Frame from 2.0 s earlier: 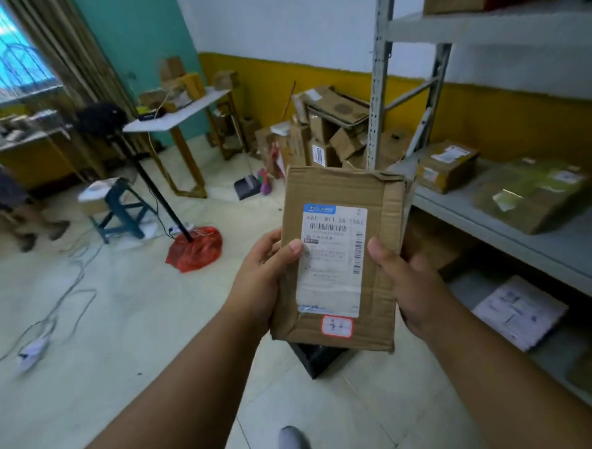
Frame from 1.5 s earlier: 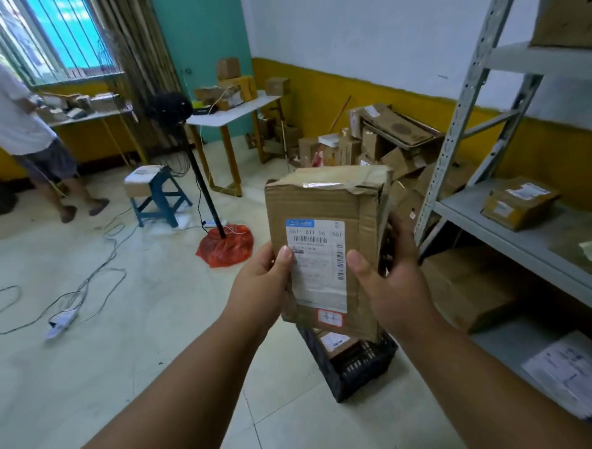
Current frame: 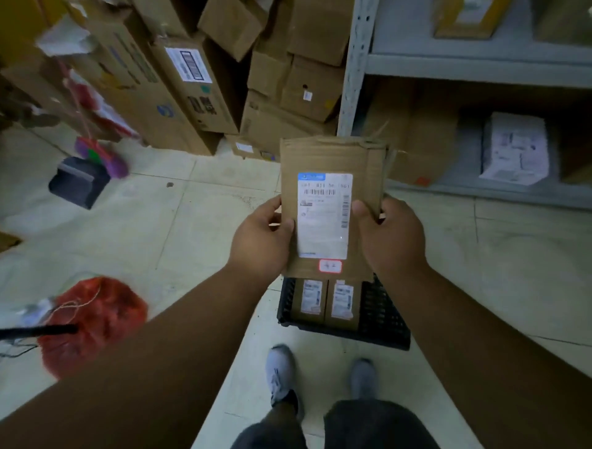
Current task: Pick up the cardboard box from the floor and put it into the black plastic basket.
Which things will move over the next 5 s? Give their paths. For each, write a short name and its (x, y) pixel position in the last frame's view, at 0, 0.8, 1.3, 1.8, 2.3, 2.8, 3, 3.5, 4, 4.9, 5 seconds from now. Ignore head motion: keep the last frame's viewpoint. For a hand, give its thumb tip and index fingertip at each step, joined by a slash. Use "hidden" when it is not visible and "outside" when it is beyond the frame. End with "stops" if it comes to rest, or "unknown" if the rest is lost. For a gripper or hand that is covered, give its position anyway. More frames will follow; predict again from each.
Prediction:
cardboard box with blue-and-white label: (331, 208) (319, 290) (317, 293) (329, 294) stops
left hand: (287, 214)/(288, 188) (309, 298)/(308, 280) (312, 305)/(308, 289) (489, 291)/(512, 275) unknown
right hand: (359, 200)/(360, 215) (337, 293)/(332, 292) (335, 297)/(339, 296) (537, 277)/(573, 273) unknown

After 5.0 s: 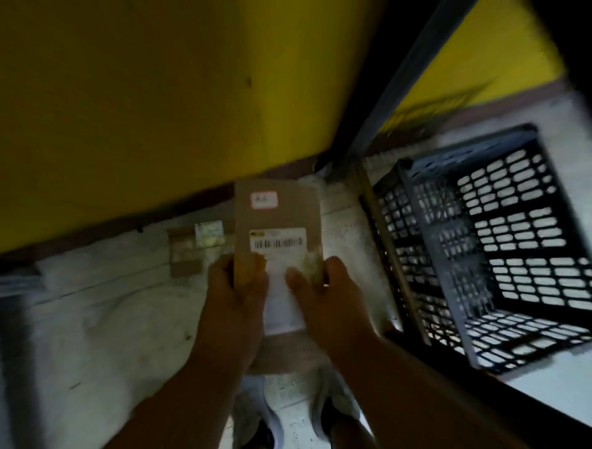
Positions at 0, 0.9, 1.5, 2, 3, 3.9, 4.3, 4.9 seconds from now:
long cardboard box with yellow tape patch: (279, 273) hidden hidden hidden hidden outside outside outside

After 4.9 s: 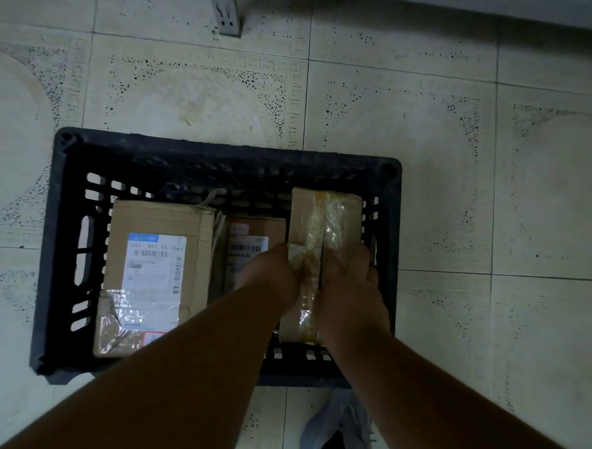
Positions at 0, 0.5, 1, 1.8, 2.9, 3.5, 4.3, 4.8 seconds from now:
left hand: (299, 269)/(293, 254) (293, 270)/(291, 260) (298, 281)/(292, 278) (293, 282)/(286, 276) (286, 234)/(274, 205) (268, 248)/(274, 205) unknown
right hand: (316, 293)/(325, 238) (320, 291)/(331, 247) (320, 284)/(314, 255) (304, 280)/(298, 263) (292, 272)/(295, 249) (286, 268)/(288, 229) unknown

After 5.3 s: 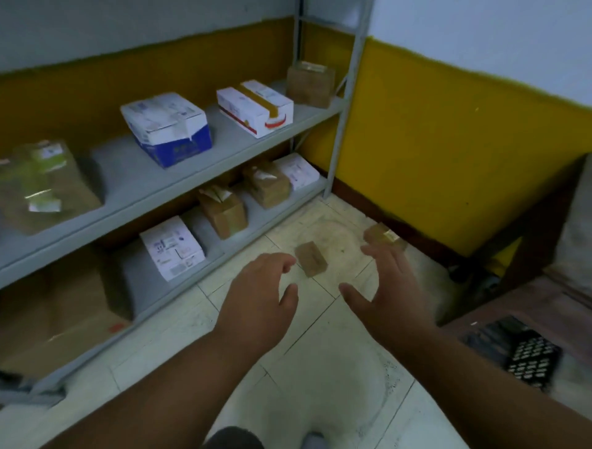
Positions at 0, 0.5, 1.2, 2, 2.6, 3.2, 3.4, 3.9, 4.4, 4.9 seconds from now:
taped cardboard box with red print: (384, 238) (384, 238) (384, 238) (383, 241) (378, 258) (392, 121) (399, 73) (368, 7) (328, 49) (256, 106)
left hand: (296, 280)/(295, 256) (334, 188)/(334, 175) (396, 138)/(397, 131) (386, 221)/(385, 221) (384, 227)/(380, 229) (412, 85)/(398, 74) (418, 31)/(403, 18) outside outside (383, 40)/outside
right hand: (340, 287)/(359, 247) (355, 190)/(375, 169) (406, 140)/(416, 135) (393, 222)/(396, 225) (389, 231)/(395, 234) (422, 81)/(428, 76) (429, 26)/(443, 15) outside outside outside

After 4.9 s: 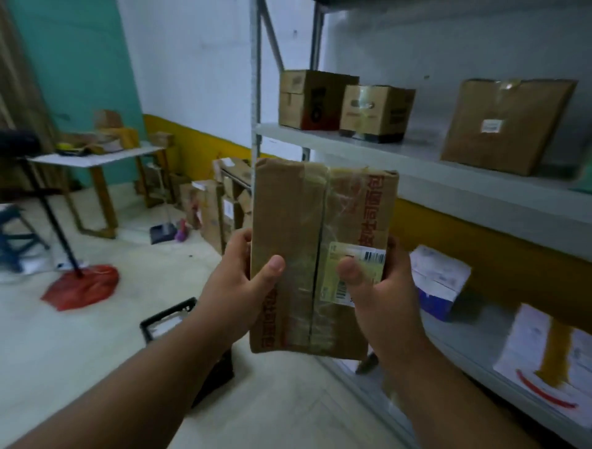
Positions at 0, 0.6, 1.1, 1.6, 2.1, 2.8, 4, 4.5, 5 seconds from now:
taped cardboard box with red print: (321, 259) (160, 219) (137, 205) (161, 213) (182, 253) (185, 335) (174, 326) (160, 285) (160, 285)
left hand: (283, 253)/(272, 229) (132, 220)/(127, 208) (112, 200)/(109, 197) (149, 204)/(154, 208) (180, 246)/(181, 250) (179, 327)/(180, 330) (165, 323)/(176, 322) (157, 286)/(167, 285) (146, 254)/(159, 252)
right hand: (343, 262)/(358, 232) (164, 210)/(191, 203) (142, 195)/(156, 194) (166, 209)/(179, 211) (190, 252)/(200, 251) (188, 340)/(196, 345) (178, 333)/(188, 331) (164, 289)/(173, 290) (145, 259)/(159, 258)

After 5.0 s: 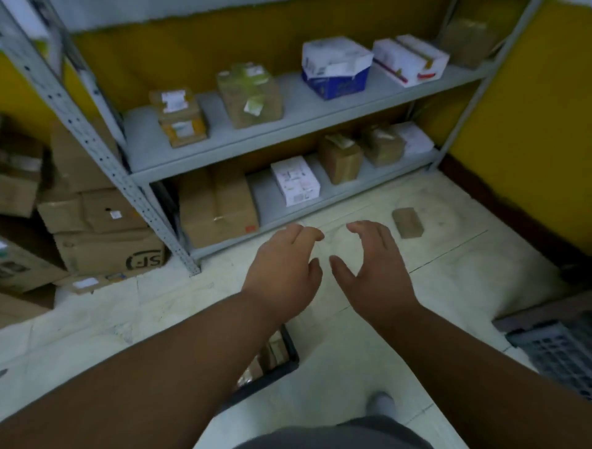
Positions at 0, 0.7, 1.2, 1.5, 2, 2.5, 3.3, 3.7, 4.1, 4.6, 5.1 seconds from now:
small cardboard box with black logos: (407, 222) (407, 222) (407, 222) (407, 222) (406, 223) (417, 189) outside outside outside (465, 39) (408, 244)
left hand: (318, 255)/(324, 230) (485, 177)/(487, 163) (462, 128)/(457, 124) (449, 152)/(441, 153) (408, 217)/(400, 216) (429, 171)/(417, 172) outside outside outside outside (506, 225)/(462, 230)
right hand: (330, 256)/(347, 226) (490, 171)/(508, 151) (478, 124)/(489, 122) (451, 151)/(456, 151) (418, 215)/(425, 213) (435, 178)/(435, 180) outside outside outside outside (521, 182)/(450, 163)

